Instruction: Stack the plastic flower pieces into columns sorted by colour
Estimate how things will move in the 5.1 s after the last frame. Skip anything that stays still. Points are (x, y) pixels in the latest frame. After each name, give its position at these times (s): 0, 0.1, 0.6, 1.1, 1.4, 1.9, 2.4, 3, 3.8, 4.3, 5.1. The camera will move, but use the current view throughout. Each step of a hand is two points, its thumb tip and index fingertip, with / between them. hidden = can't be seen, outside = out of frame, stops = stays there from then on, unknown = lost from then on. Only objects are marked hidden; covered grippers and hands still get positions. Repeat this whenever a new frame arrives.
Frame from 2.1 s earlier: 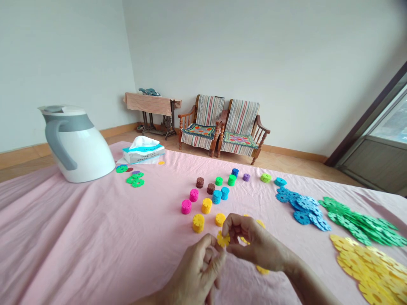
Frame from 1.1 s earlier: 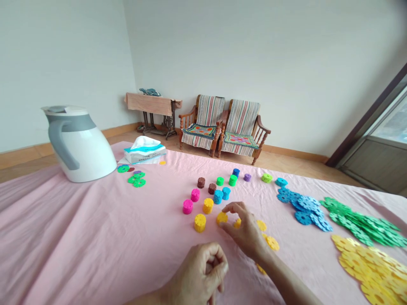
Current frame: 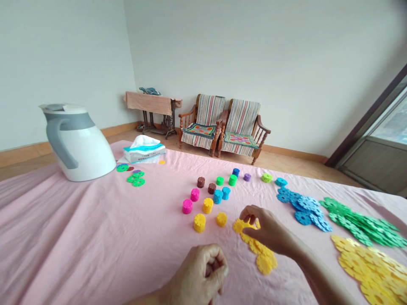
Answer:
yellow plastic flower piece: (238, 226) (238, 226) (239, 227) (223, 215) (222, 216) (222, 216) (222, 216) (222, 216) hidden hidden hidden
yellow plastic flower piece: hidden hidden hidden hidden hidden (242, 223) (243, 223) (237, 213) (222, 216) stops
right hand: (247, 227)/(242, 222) (249, 234)/(241, 224) (243, 231)/(238, 226) (225, 220)/(226, 215) (224, 220)/(225, 216) (244, 210)/(242, 210) (252, 232)/(247, 225) (240, 220)/(240, 214) (224, 221)/(225, 217) (261, 221)/(255, 217) (254, 224)/(255, 225)

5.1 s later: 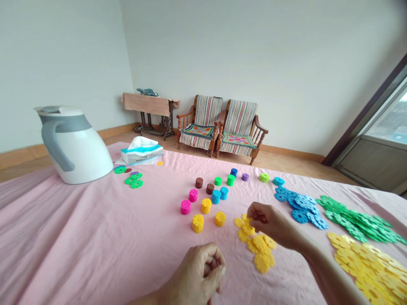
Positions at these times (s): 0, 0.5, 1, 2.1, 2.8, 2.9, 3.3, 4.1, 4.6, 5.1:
yellow plastic flower piece: (249, 226) (220, 246) (228, 208) (219, 215) stops
yellow plastic flower piece: (240, 223) (240, 223) (240, 223) (240, 223) (240, 223) (238, 224) (219, 242) (228, 216) (215, 237) (227, 210)
left hand: (230, 267)/(222, 271) (222, 243)/(222, 264) (224, 249)/(221, 264) (228, 255)/(220, 268) (229, 254)/(221, 264) (227, 251)/(221, 258) (222, 241)/(219, 261) (223, 245)/(219, 260) (216, 236)/(217, 255) (217, 239)/(219, 257)
right hand: (252, 223)/(252, 224) (225, 257)/(219, 247) (227, 214)/(228, 207) (231, 210)/(230, 205) (244, 223)/(243, 221) (241, 223)/(242, 225) (224, 245)/(219, 240) (229, 209)/(229, 213) (216, 243)/(213, 238) (226, 218)/(225, 209)

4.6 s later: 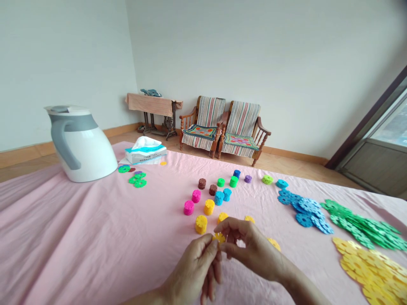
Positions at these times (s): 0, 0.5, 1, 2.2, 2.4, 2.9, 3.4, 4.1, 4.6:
yellow plastic flower piece: (219, 238) (232, 211) (224, 215) (223, 216) (223, 216) (223, 216) (223, 216) hidden hidden
yellow plastic flower piece: (249, 219) hidden hidden (250, 219) (250, 221) (224, 243) (232, 216) (224, 216) (224, 215)
left hand: (221, 238)/(221, 256) (221, 241)/(222, 258) (225, 245)/(223, 264) (228, 247)/(224, 263) (227, 247)/(222, 261) (223, 241)/(222, 258) (223, 242)/(221, 258) (227, 247)/(223, 262) (226, 246)/(222, 262)
right hand: (220, 245)/(217, 239) (230, 219)/(228, 210) (226, 220)/(225, 212) (253, 222)/(251, 219) (250, 220)/(251, 221) (227, 245)/(221, 242) (231, 224)/(228, 215) (224, 221)/(222, 213) (249, 229)/(247, 226)

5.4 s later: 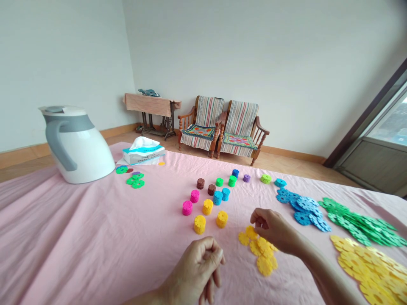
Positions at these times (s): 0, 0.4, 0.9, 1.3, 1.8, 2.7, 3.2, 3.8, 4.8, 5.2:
yellow plastic flower piece: (252, 232) (248, 226) (219, 246) (223, 247) (224, 214) (222, 214) (222, 214) (222, 214) hidden hidden
yellow plastic flower piece: hidden (250, 232) hidden hidden hidden (248, 229) (230, 238) (226, 229) (223, 214) (223, 214)
left hand: (226, 248)/(222, 262) (226, 247)/(221, 262) (223, 241)/(222, 258) (222, 242)/(221, 257) (225, 245)/(222, 260) (226, 248)/(222, 263) (224, 245)/(221, 251) (222, 243)/(219, 256) (227, 252)/(222, 265) (233, 277)/(231, 288)
right hand: (259, 228)/(255, 228) (255, 226)/(254, 228) (225, 252)/(218, 243) (225, 252)/(220, 242) (224, 218)/(226, 212) (250, 230)/(246, 225) (234, 235)/(235, 237) (226, 236)/(222, 226) (251, 198)/(247, 199) (268, 199)/(263, 208)

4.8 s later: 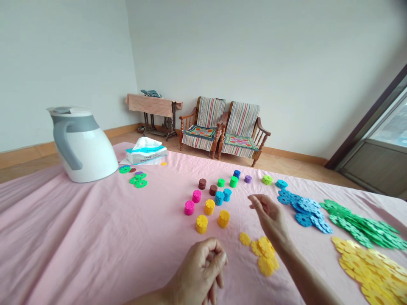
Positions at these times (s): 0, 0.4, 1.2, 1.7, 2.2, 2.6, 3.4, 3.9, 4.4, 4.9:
yellow plastic flower piece: (245, 239) (245, 239) (245, 239) (247, 240) (242, 237) (237, 236) (203, 219) stops
left hand: (229, 251)/(224, 264) (235, 275)/(233, 286) (215, 269)/(227, 284) (247, 255)/(252, 257) (247, 249)/(251, 248) (237, 242)/(245, 234) (201, 224)/(209, 218) (207, 228)/(210, 216) (204, 227)/(210, 216) (203, 228)/(210, 217)
right hand: (253, 199)/(248, 199) (270, 200)/(264, 209) (265, 202)/(260, 211) (262, 205)/(263, 215) stops

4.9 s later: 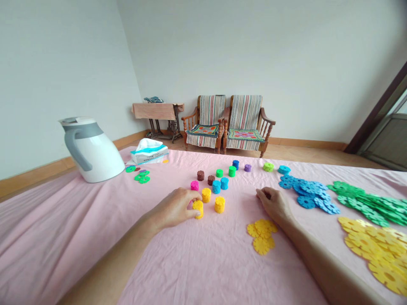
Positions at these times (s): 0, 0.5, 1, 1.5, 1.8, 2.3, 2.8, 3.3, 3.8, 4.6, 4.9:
yellow plastic flower piece: (252, 229) (252, 229) (252, 229) (247, 227) (212, 179) (207, 189) (207, 190) (207, 190) (207, 190) hidden hidden
yellow plastic flower piece: hidden hidden hidden (252, 230) (252, 230) (252, 230) (252, 230) (252, 230) (249, 230) (220, 197) (219, 198)
left hand: (197, 213)/(204, 203) (202, 210)/(207, 195) (255, 241)/(258, 231) (247, 231)/(251, 226) (214, 186)/(217, 182) (207, 191)/(210, 189) (207, 193)/(209, 192) (249, 228)/(252, 219) (251, 235)/(252, 228) (219, 201)/(223, 197) (220, 203)/(222, 198)

